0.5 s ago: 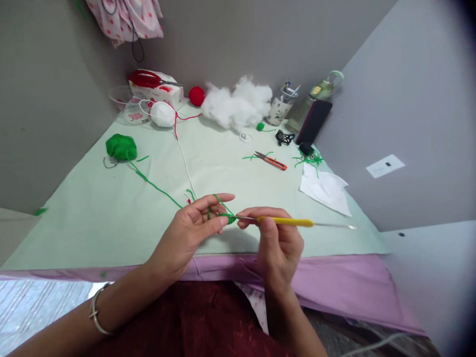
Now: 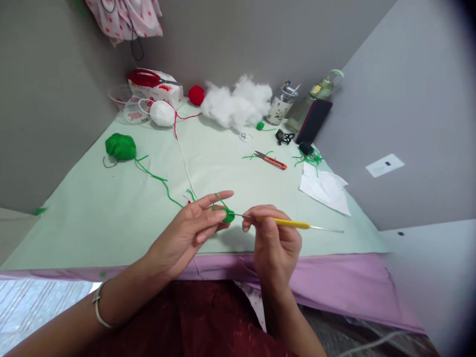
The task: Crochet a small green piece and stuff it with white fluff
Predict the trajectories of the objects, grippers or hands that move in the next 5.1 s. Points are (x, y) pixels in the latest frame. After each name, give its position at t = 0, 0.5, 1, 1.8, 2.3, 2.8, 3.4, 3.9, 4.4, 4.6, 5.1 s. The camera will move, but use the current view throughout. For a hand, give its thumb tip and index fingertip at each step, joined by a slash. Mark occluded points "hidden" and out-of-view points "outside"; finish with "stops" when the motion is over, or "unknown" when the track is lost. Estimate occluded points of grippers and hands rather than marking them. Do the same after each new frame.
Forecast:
yellow-handled crochet hook: (287, 223) (294, 227) (287, 217) (281, 225) (278, 220) (289, 231) (283, 215) (262, 258) (282, 230) (265, 250) (280, 213)
small green crochet piece: (228, 215) (226, 212) (232, 220) (234, 219) (233, 220) (231, 219) (236, 222) (231, 220) (235, 221) stops
left hand: (233, 209)/(236, 195) (233, 208)/(238, 198) (235, 214)/(237, 197) (239, 214)/(240, 194) (235, 212)/(239, 198) (232, 216)/(234, 198) (239, 216)/(239, 198) (239, 219)/(233, 193) (241, 216)/(241, 198) (237, 210)/(241, 200) (239, 218)/(243, 202)
right hand: (262, 218)/(246, 215) (259, 218)/(249, 214) (266, 215)/(249, 215) (254, 216)/(243, 214) (258, 214)/(248, 213) (261, 222)/(247, 217) (267, 212)/(253, 212) (241, 234)/(231, 220) (250, 220)/(239, 214) (247, 226)/(239, 216) (265, 210)/(250, 212)

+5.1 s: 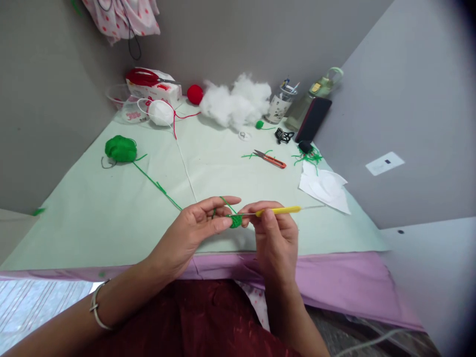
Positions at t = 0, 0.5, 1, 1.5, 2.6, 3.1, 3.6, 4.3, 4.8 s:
yellow-handled crochet hook: (279, 211) (252, 262) (273, 232) (274, 220) (278, 225) (272, 219) (290, 231) (278, 222) (272, 213)
left hand: (238, 217)/(241, 201) (236, 215)/(233, 192) (240, 215)/(240, 196) (236, 216)/(239, 199) (238, 214)/(238, 197) (234, 213)/(237, 196) (230, 214)/(233, 193) (236, 214)/(236, 194) (233, 213)/(235, 206)
right hand: (264, 209)/(249, 210) (238, 232)/(226, 220) (245, 221)/(234, 213) (251, 213)/(241, 211) (248, 217)/(237, 213) (253, 211)/(241, 210) (260, 221)/(245, 215) (251, 215)/(239, 212) (254, 208)/(242, 210)

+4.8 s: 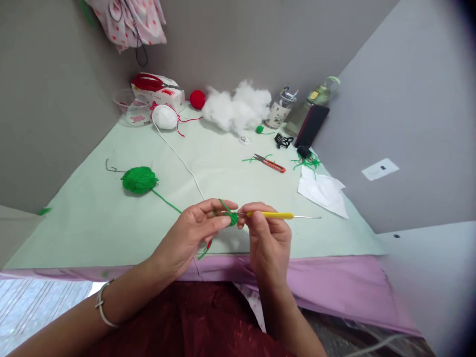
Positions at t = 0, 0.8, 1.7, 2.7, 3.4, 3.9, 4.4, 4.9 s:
yellow-handled crochet hook: (272, 215) (169, 127) (121, 127) (162, 150) (256, 215) (268, 210) (270, 253) (268, 224)
small green crochet piece: (233, 218) (138, 162) (96, 163) (129, 179) (209, 221) (217, 222) (211, 222) (216, 216)
green and red yarn scraps: (206, 249) (204, 231) (197, 223) (321, 291) stops
left hand: (235, 214)/(236, 208) (129, 144)/(126, 155) (93, 153)/(83, 154) (124, 169)/(117, 169) (210, 215)/(213, 193) (217, 217)/(220, 197) (218, 220)/(217, 200) (219, 211)/(218, 188)
right hand: (255, 210)/(244, 211) (214, 215)/(211, 218) (221, 217)/(209, 217) unknown

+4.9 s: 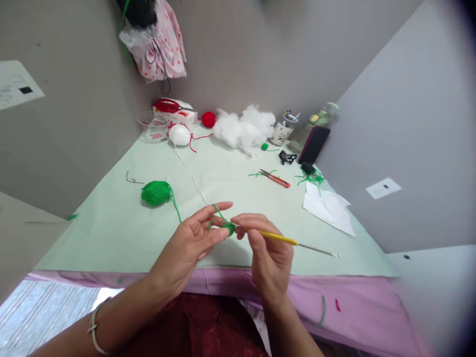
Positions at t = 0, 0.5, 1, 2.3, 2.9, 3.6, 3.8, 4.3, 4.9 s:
yellow-handled crochet hook: (277, 237) (281, 234) (272, 237) (277, 237) (276, 231) (283, 254) (249, 275) (270, 256) (280, 225)
left hand: (233, 223)/(231, 202) (232, 222)/(234, 210) (236, 228)/(236, 207) (238, 226)/(236, 205) (238, 225)/(240, 212) (232, 229)/(233, 211) (237, 228)/(238, 210) (241, 225)/(239, 207) (238, 226)/(240, 211)
right hand: (251, 228)/(239, 227) (256, 226)/(245, 226) (244, 229)/(238, 228) (248, 228)/(238, 225) (251, 225)/(243, 224) (251, 241)/(240, 235) (240, 241)/(229, 233) (245, 234)/(235, 229) (262, 222)/(252, 222)

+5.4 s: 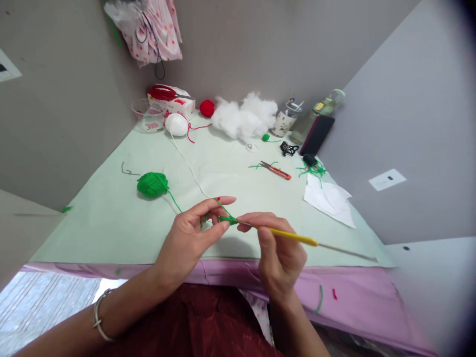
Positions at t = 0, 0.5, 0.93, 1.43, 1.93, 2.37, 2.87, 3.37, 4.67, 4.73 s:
yellow-handled crochet hook: (292, 236) (292, 231) (288, 226) (271, 228) (248, 262) (247, 276) (237, 271) (241, 269) (203, 318) (204, 318)
small green crochet piece: (231, 220) (228, 217) (232, 225) (234, 227) (220, 241) (220, 248) (213, 242) (219, 241) (187, 292) (188, 293)
green yarn ball: (152, 184) (152, 184) (152, 184) (152, 184) (152, 184) (152, 184) (152, 184) (152, 184) (145, 201) (145, 201)
left hand: (231, 219)/(234, 201) (232, 213)/(235, 198) (240, 221)/(241, 198) (238, 220)/(241, 209) (230, 228)/(238, 212) (229, 237)/(242, 227) (221, 231)/(237, 214) (231, 230)/(246, 218) (198, 281)/(225, 269) (200, 282)/(227, 270)
right hand: (258, 229)/(245, 223) (260, 222)/(247, 218) (261, 220)/(249, 220) (248, 222)/(240, 221) (245, 224)/(233, 216) (234, 223)/(218, 226) (335, 241)/(333, 246) (326, 310)/(328, 322) (164, 206)/(165, 213) (165, 208)/(165, 214)

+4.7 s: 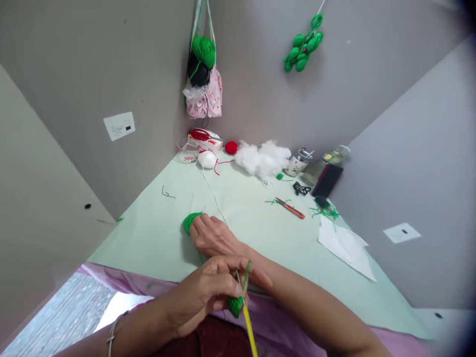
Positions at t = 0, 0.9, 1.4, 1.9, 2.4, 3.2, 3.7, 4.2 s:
yellow-handled crochet hook: (250, 329) (259, 331) (256, 328) (259, 323) (270, 301) (287, 257) (296, 259) (300, 256)
small green crochet piece: (235, 305) (243, 305) (239, 296) (240, 290) (243, 262) (254, 250) (258, 255) (259, 252)
green yarn ball: (192, 222) (199, 228) (221, 210) (243, 215) (237, 164) (241, 163) stops
left hand: (246, 296)/(264, 292) (255, 297)/(272, 293) (249, 285)/(266, 282) (252, 282)/(264, 277) (253, 248)/(262, 247) (261, 245)/(258, 233) (259, 248)/(262, 237) (262, 248)/(259, 227)
right hand: (198, 230)/(195, 236) (205, 233)/(206, 235) (227, 213)/(223, 220) (237, 207)/(232, 197) (246, 187)/(233, 174) (283, 253)/(269, 242) (276, 252)/(266, 248) (279, 250)/(271, 249)

